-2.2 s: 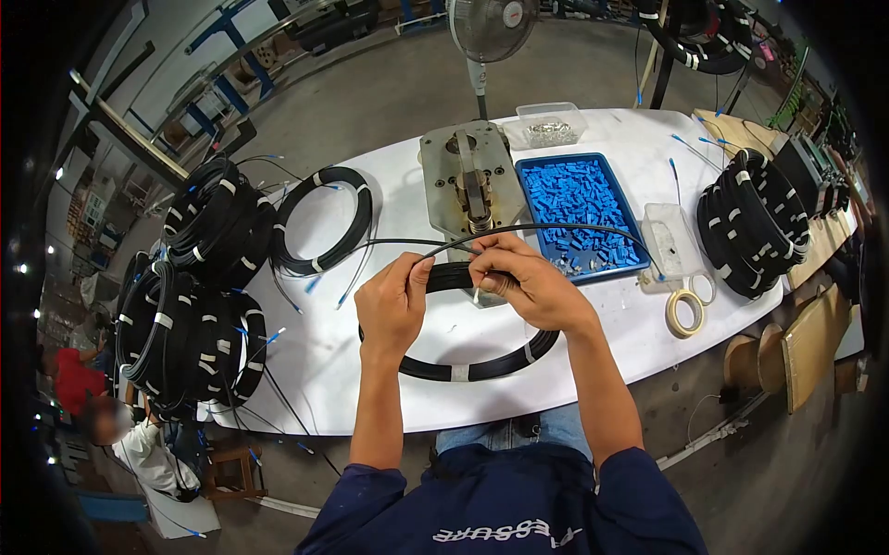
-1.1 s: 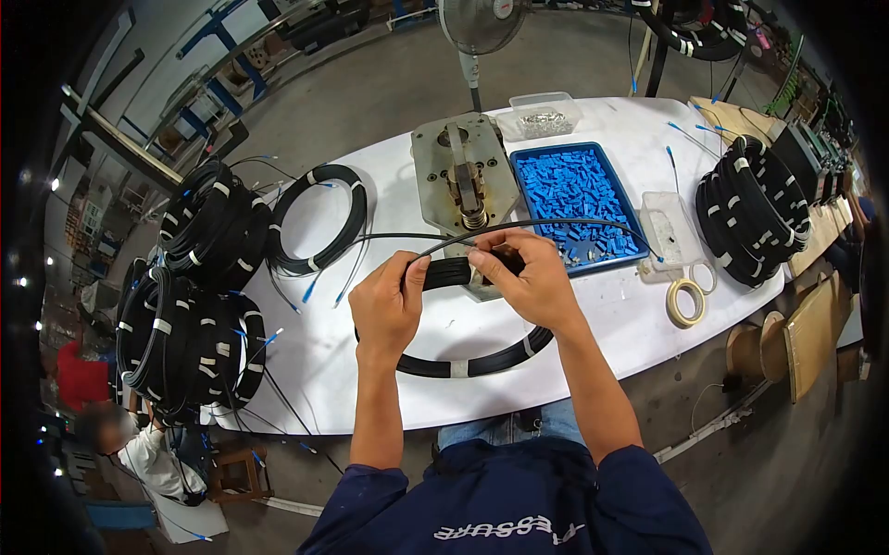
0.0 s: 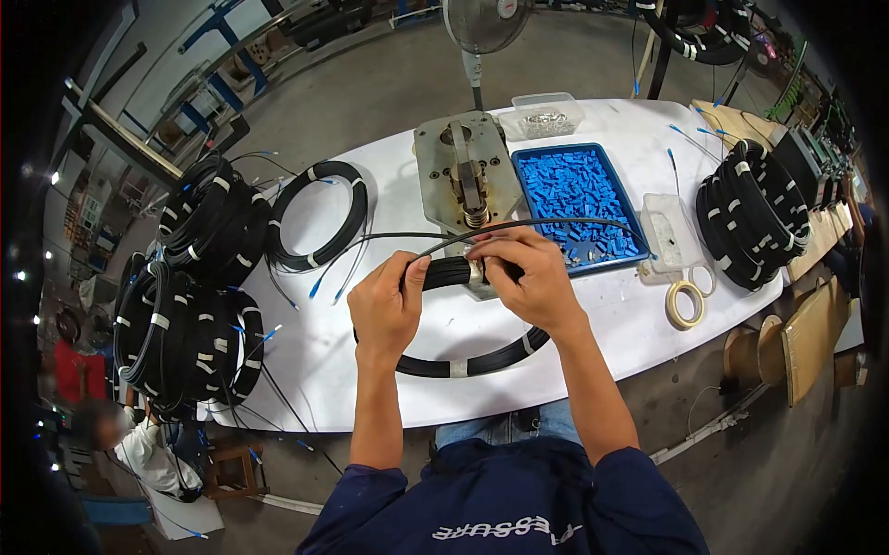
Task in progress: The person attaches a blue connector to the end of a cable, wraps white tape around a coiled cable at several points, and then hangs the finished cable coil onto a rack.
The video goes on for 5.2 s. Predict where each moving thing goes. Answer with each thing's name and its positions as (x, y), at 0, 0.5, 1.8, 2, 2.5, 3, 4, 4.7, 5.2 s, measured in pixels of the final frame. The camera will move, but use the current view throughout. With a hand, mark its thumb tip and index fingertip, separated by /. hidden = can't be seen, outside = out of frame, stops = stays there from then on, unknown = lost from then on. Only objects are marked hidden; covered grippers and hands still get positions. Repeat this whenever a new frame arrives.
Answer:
left hand: (422, 255)/(416, 269) (415, 255)/(410, 269) (415, 261)/(413, 271) (438, 269)/(416, 272) (469, 290)/(439, 268) (469, 283)/(441, 260) (478, 299)/(444, 275) (464, 296)/(474, 272) (466, 295)/(465, 260)
right hand: (489, 261)/(476, 255) (477, 283)/(469, 241) (467, 277)/(457, 258) (473, 274)/(465, 259) (472, 268)/(467, 258) (476, 264)/(473, 256) (467, 265)/(469, 260) (474, 255)/(478, 242) (483, 252)/(485, 222)

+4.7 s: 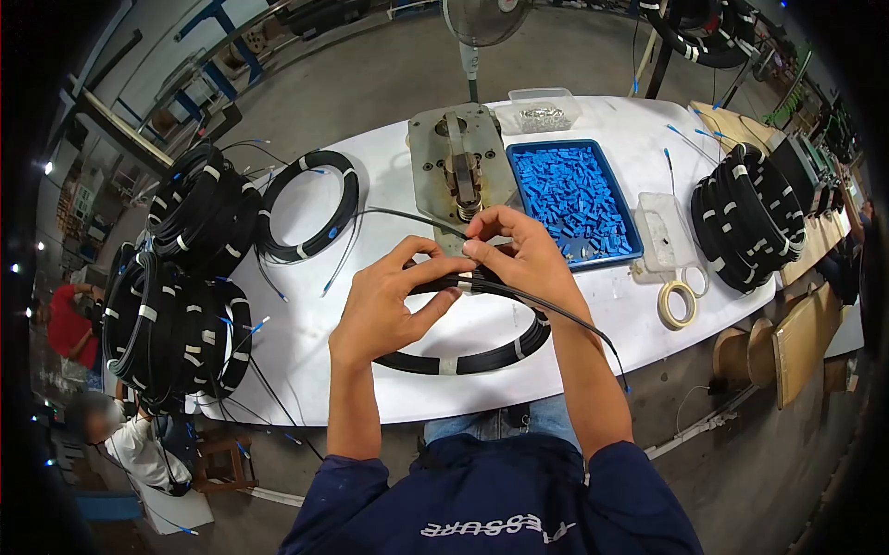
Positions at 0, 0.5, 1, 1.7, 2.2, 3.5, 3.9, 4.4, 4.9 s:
black cable coil with white tape bands: (449, 318) (449, 317) (448, 320) (433, 324) (433, 322) (470, 322) (455, 321) (452, 308) (443, 327)
left hand: (455, 292)/(466, 267) (458, 291)/(458, 255) (464, 305)/(450, 260) (370, 298)/(347, 285) (340, 343)/(341, 332) (426, 322)/(434, 294) (444, 316)/(447, 292) (386, 306)/(377, 295) (369, 319)/(369, 333)
right hand: (467, 249)/(471, 237) (476, 247)/(479, 216) (471, 262)/(471, 234) (493, 334)/(499, 318) (495, 315)/(505, 311) (520, 328)/(510, 294) (497, 311)/(489, 287) (513, 302)/(512, 278) (519, 303)/(523, 307)

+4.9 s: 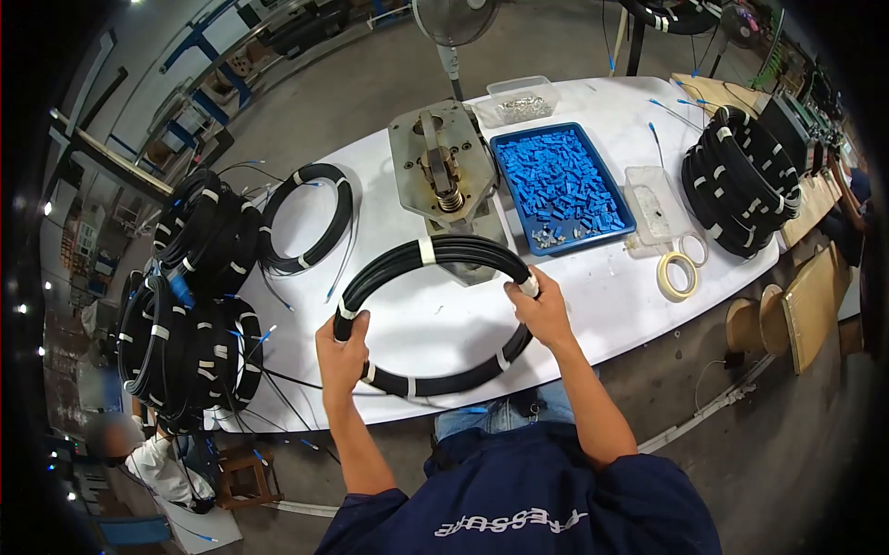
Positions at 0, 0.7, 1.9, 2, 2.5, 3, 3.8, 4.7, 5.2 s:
black cable coil with white tape bands: (436, 316) (479, 364) stops
left hand: (365, 314)/(367, 328) (422, 336)/(405, 321) (457, 302)/(443, 289) (456, 300)/(442, 285) (455, 309)/(447, 286) (453, 303)/(452, 286) (453, 303)/(452, 286) (453, 302)/(454, 285) (462, 301)/(458, 283)
right hand: (509, 286)/(515, 290) (514, 319)/(518, 290) (504, 306)/(504, 285) (504, 301)/(505, 281) (499, 300)/(501, 284) (494, 293)/(493, 280) (493, 294)/(494, 281) (506, 303)/(498, 281) (512, 303)/(509, 284)

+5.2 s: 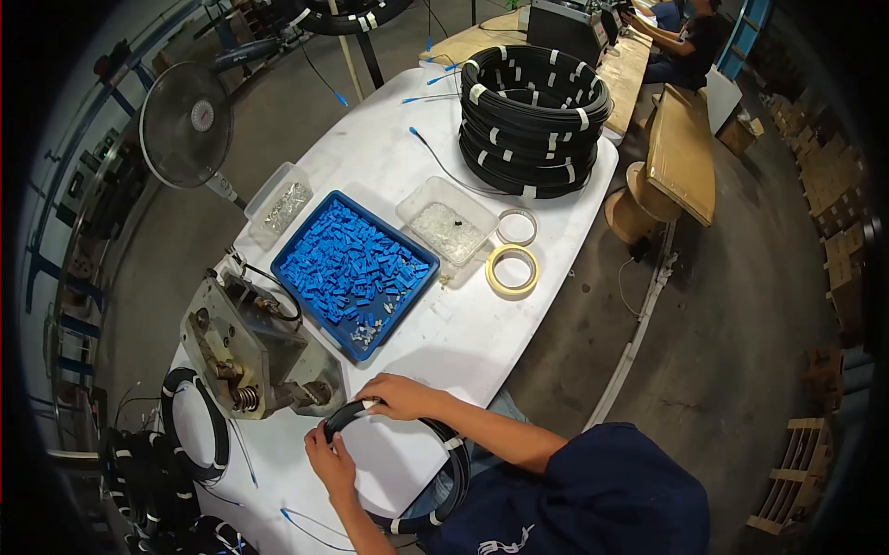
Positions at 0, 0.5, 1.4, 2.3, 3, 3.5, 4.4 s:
black cable coil with white tape bands: (394, 465) (394, 463) (394, 463) (394, 463) (394, 463) (394, 463) (365, 474)
cream masking tape roll: (513, 271) (513, 271) (474, 302) (375, 434) (384, 434) (367, 445) (359, 459)
left hand: (337, 436)/(323, 423) (440, 350)/(436, 336) (440, 317)/(439, 309) (358, 474)/(345, 462) (357, 470)/(353, 467) (343, 482)/(338, 478) (306, 465)/(287, 451)
right hand: (372, 415)/(358, 401) (486, 308)/(485, 293) (484, 330)/(482, 321) (387, 458)/(378, 454) (393, 461)/(385, 451) (353, 477)/(357, 471) (334, 461)/(333, 462)

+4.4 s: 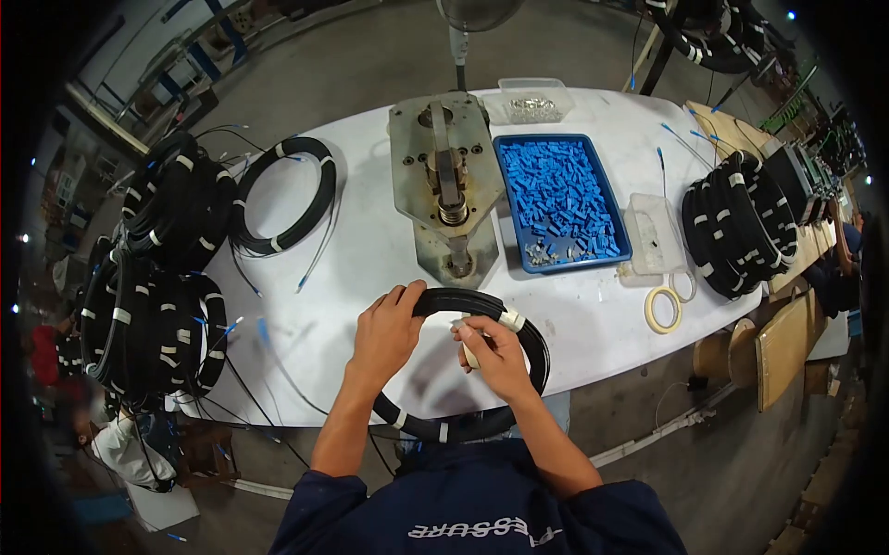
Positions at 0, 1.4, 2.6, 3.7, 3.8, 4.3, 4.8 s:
black cable coil with white tape bands: (456, 364) (428, 334) (426, 351) (416, 359) (415, 358) (419, 351) (426, 339)
cream masking tape roll: (469, 347) (431, 301) (411, 261) (410, 239) (403, 269) (469, 342) (453, 369)
left hand: (421, 313)/(419, 287) (428, 293)/(412, 281) (429, 322)/(413, 285) (415, 336)/(391, 323) (415, 330)/(390, 325) (426, 333)/(406, 285) (412, 313)/(404, 275)
right hand: (463, 331)/(453, 332) (426, 318)/(422, 308) (463, 367)/(458, 349) (393, 228)/(384, 182) (390, 277)/(383, 201) (474, 404)/(464, 244) (428, 430)/(462, 278)

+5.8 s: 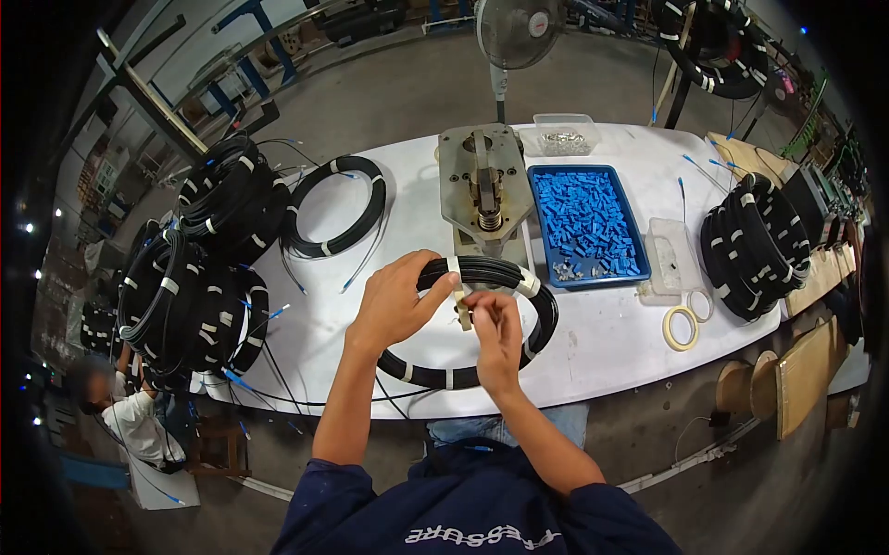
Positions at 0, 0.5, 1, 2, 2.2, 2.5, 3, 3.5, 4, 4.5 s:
black cable coil with white tape bands: (461, 322) (463, 321) (472, 329) (467, 328) (467, 332) (460, 331) (459, 316) (447, 290) (465, 288) (476, 322)
cream masking tape roll: (463, 312) (459, 316) (450, 329) (482, 333) (490, 336) (477, 339) (485, 325) stops
left hand: (454, 277)/(437, 270) (452, 276)/(437, 264) (473, 296)/(445, 270) (457, 297)/(439, 270) (430, 296)/(409, 275) (418, 296)/(394, 278) (412, 283)/(390, 268) (391, 260)/(365, 226) (391, 281)/(383, 282) (447, 324)/(433, 295)
right hand: (473, 314)/(478, 303) (461, 290)/(456, 286) (463, 288)/(457, 292) (454, 332)/(458, 315) (466, 330)/(467, 325) (464, 340)/(462, 327) (527, 358)/(563, 344) (523, 294)/(528, 284) (542, 281)/(552, 252) (531, 314)/(537, 288)

